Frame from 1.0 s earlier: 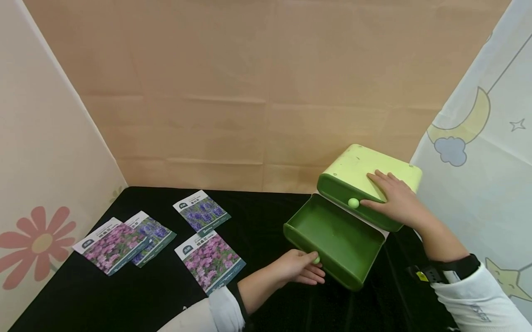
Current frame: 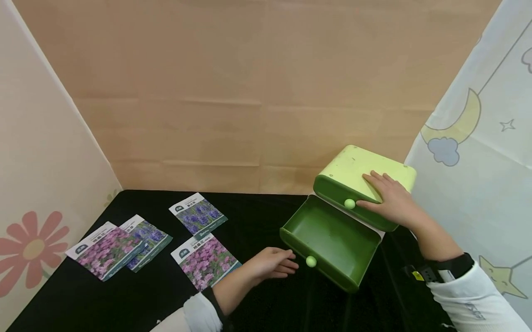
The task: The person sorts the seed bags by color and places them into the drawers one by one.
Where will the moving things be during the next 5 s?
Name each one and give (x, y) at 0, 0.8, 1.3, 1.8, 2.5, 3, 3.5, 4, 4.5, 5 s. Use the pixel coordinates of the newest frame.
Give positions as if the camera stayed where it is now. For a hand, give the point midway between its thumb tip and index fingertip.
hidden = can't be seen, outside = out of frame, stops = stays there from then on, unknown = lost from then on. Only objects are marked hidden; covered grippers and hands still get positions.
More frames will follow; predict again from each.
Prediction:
purple lavender seed packet: (199, 216) (199, 216) (199, 216) (204, 215) (202, 214) (198, 212) (196, 209) (202, 203) (228, 206) (254, 212)
left hand: (298, 259) (184, 208) (186, 212) (185, 215) (186, 217) (185, 215) (185, 209) (193, 201) (217, 204) (245, 207)

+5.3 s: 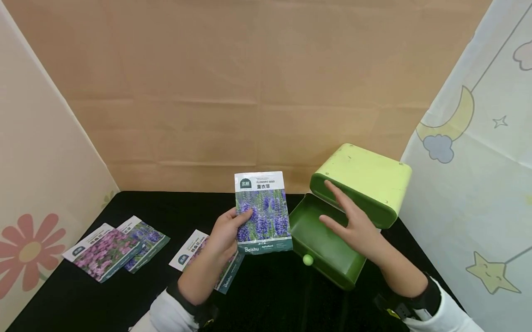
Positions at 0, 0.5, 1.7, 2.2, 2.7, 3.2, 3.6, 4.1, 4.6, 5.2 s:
purple lavender seed packet: (263, 213) (281, 216) (295, 234) (312, 237) (321, 231) (329, 227) (326, 227) (326, 229) (323, 229) (319, 224)
purple lavender seed packet: (145, 242) (145, 242) (145, 242) (145, 242) (145, 242) (145, 242) (136, 234) (141, 234) (157, 225) (187, 222)
left hand: (255, 209) (273, 214) (276, 225) (202, 205) unknown
right hand: (329, 200) (312, 219) (313, 244) (328, 244) (343, 241) (345, 234) (345, 236) (357, 239) stops

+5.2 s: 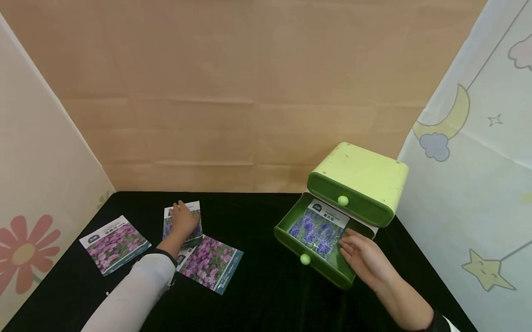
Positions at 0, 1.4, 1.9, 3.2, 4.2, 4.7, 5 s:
purple lavender seed packet: (182, 223) (180, 208) (220, 206) (267, 255) (309, 229) (307, 233) (314, 228)
left hand: (190, 210) (172, 210) (208, 205) (256, 242) (287, 266) (311, 269) (311, 266)
right hand: (354, 237) (327, 225) (319, 226) (290, 273) (331, 236) (330, 238) (334, 237)

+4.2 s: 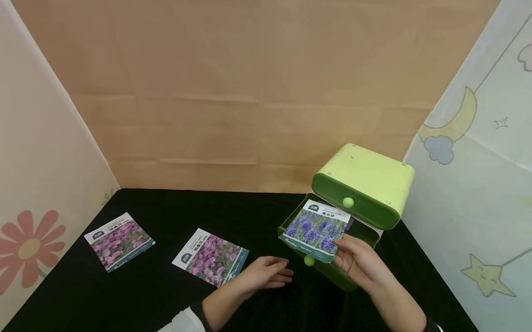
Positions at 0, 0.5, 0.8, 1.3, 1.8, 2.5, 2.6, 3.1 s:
left hand: (290, 266) (314, 270) (315, 267) (316, 266) stops
right hand: (336, 238) (335, 239) (339, 238) (344, 231) (356, 230) (367, 194) (369, 186) (377, 172)

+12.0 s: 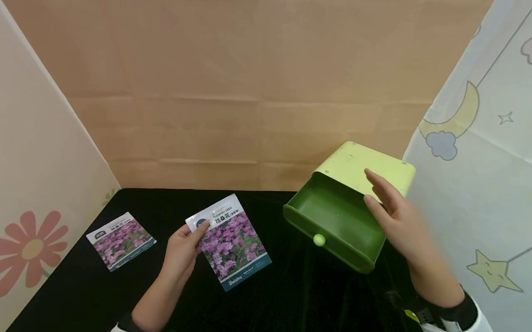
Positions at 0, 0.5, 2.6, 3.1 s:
pink flower seed packet: (229, 243) (250, 264) (308, 234) hidden
left hand: (209, 222) (232, 235) unknown
right hand: (370, 184) (296, 251) (339, 240) unknown

